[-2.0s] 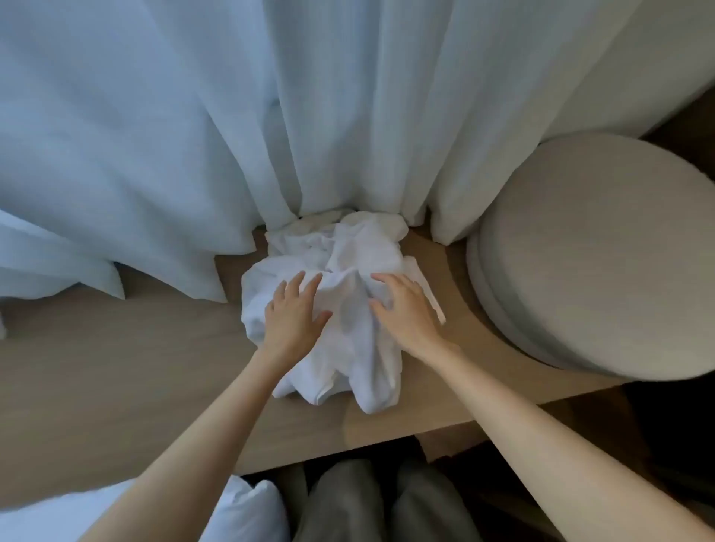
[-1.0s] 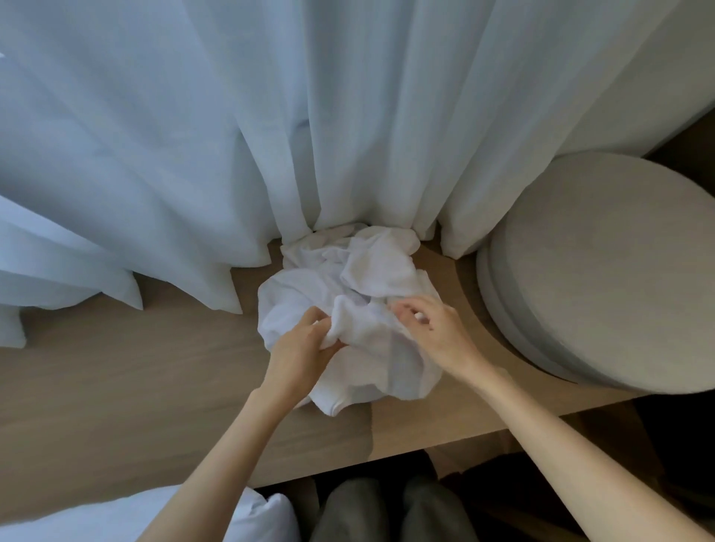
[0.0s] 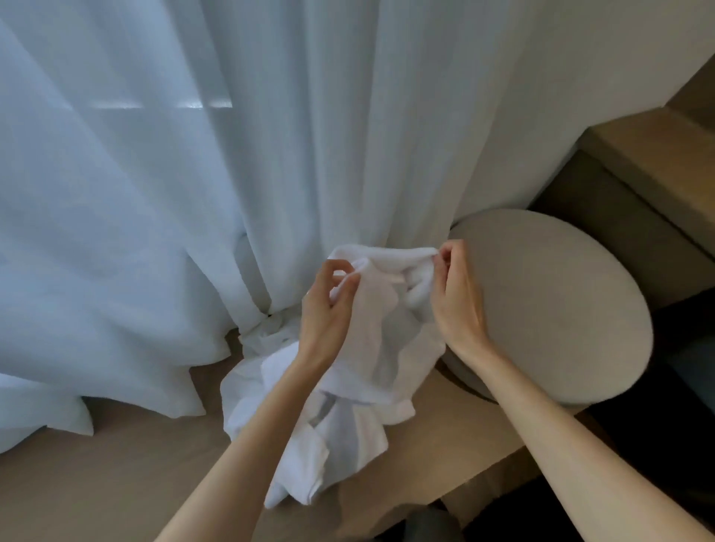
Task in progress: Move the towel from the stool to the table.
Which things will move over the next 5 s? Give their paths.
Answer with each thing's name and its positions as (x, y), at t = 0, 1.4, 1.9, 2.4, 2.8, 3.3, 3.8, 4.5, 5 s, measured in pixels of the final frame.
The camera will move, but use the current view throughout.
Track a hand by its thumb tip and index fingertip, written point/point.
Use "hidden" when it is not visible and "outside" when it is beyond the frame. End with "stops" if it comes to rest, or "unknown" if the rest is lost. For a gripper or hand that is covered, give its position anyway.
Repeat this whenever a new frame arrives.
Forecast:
white towel: (380, 330) outside outside outside outside outside outside outside hidden
left hand: (356, 272)/(358, 273) outside outside outside outside outside outside (438, 332)/(438, 299) (318, 457)/(301, 424)
right hand: (438, 255)/(435, 263) outside outside outside outside outside outside (499, 340)/(492, 313) (375, 428)/(359, 410)

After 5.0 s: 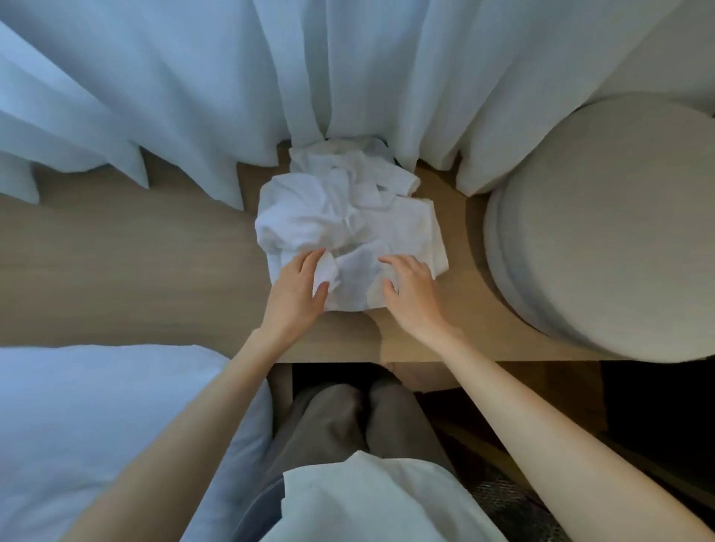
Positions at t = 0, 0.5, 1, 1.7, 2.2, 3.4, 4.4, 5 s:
small white towel: (330, 272) (317, 276) (304, 283) (286, 329) (426, 331) (468, 320) outside hidden
small white towel: (299, 212) (299, 212) (299, 212) (299, 212) (311, 212) (385, 295) outside outside
left hand: (326, 279)/(320, 245) (320, 302)/(311, 281) (279, 284)/(284, 274) (274, 302)/(277, 290) (298, 255)/(297, 234) (443, 228)/(437, 240) outside unknown
right hand: (389, 277)/(381, 256) (335, 281)/(342, 266) (326, 277)/(320, 268) (299, 334)/(297, 321) (442, 289)/(450, 290) (535, 271)/(545, 283) outside unknown

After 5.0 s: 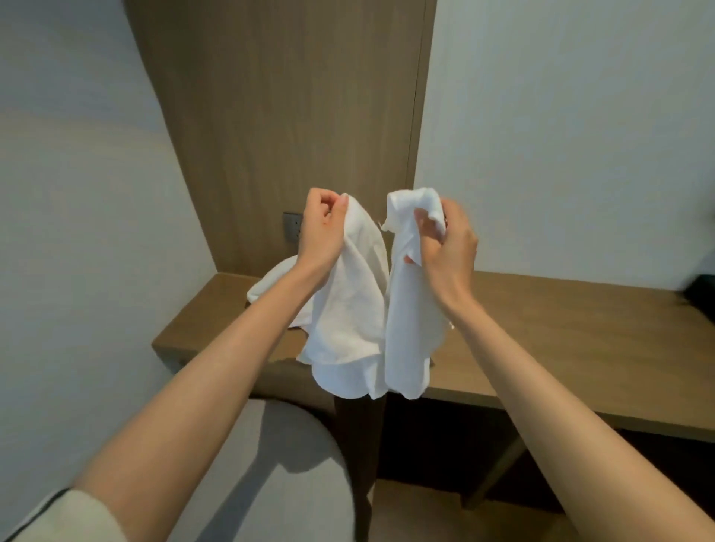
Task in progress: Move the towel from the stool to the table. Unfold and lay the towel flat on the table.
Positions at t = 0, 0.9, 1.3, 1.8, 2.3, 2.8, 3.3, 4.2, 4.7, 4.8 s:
small white towel: (410, 300) (386, 300) stops
small white towel: (349, 311) (339, 315) (322, 312) stops
left hand: (342, 197)/(340, 206) (348, 284)/(345, 279) (339, 281)/(334, 270) (282, 378)/(275, 347) outside outside outside outside outside outside
right hand: (425, 216)/(424, 213) (358, 279)/(362, 266) (356, 268)/(365, 250) (316, 365)/(320, 335) outside/(229, 512) outside outside outside outside outside

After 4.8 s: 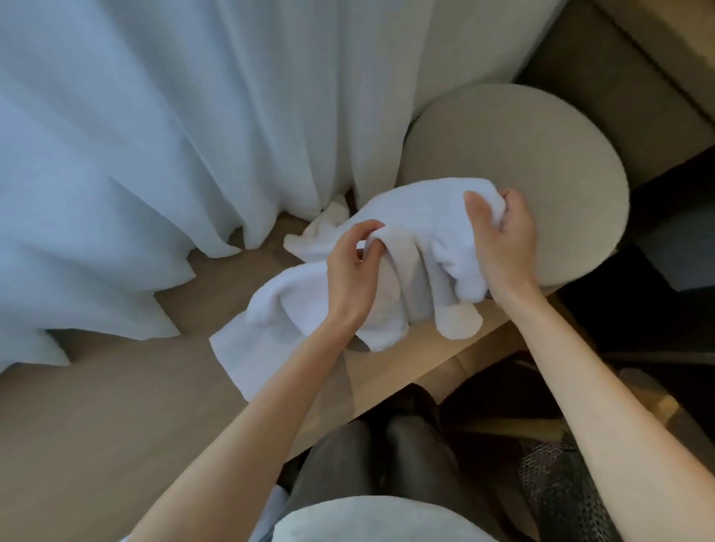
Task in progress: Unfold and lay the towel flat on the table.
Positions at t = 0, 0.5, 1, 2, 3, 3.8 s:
large white towel: (313, 302) (471, 279) outside outside outside outside
white hand towel: (430, 221) (714, 269) outside outside outside outside
left hand: (377, 235)/(387, 227) (626, 219)/(653, 212) outside unknown
right hand: (469, 192)/(482, 212) outside outside unknown

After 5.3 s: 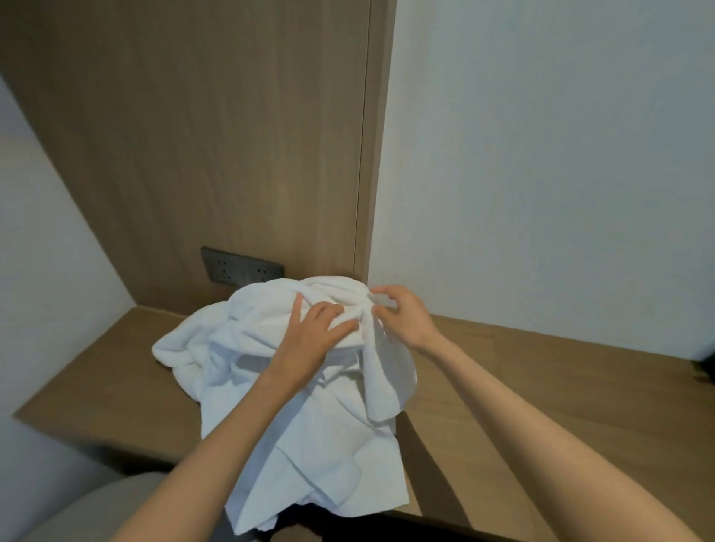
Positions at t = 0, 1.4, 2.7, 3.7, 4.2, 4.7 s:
large white towel: (296, 391) (291, 340) (274, 377) (261, 345) stops
white hand towel: (380, 352) (412, 300) (411, 425) (475, 356) (603, 336) (617, 324)
left hand: (323, 363)/(345, 329) (300, 343)/(320, 326) (314, 344)/(322, 313) (409, 332)/(399, 316) (501, 236)/(491, 248) (530, 223)/(514, 236)
right hand: (375, 309)/(373, 293) (439, 229)/(428, 216) (375, 362)/(377, 349) (536, 301)/(552, 293) (636, 317)/(649, 318) (666, 298)/(686, 304)

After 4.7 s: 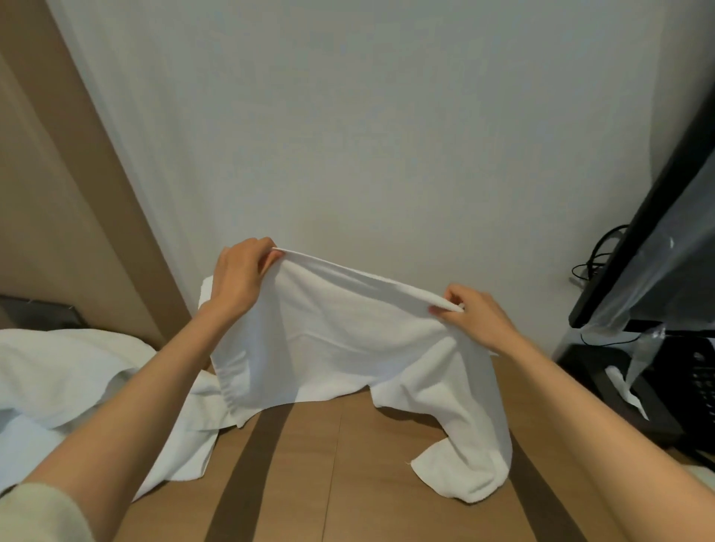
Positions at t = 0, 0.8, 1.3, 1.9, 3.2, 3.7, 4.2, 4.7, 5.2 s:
white hand towel: (374, 341) (371, 347) (371, 300) (389, 384) (394, 444) (399, 446) (383, 434) (381, 441) (373, 439)
left hand: (273, 246)/(267, 260) (268, 264)/(261, 278) (264, 207)/(265, 206) (291, 376)/(291, 389) (299, 489)/(288, 458) (328, 381)/(316, 360) (310, 369)/(303, 349) (305, 365)/(300, 346) (425, 433)/(427, 405)
right hand: (431, 309)/(449, 314) (423, 323)/(440, 336) (481, 265)/(478, 261) (487, 415)/(483, 401) (408, 500)/(411, 459) (379, 397)/(378, 372) (352, 381)/(361, 359) (380, 390)/(383, 371) (470, 423)/(480, 414)

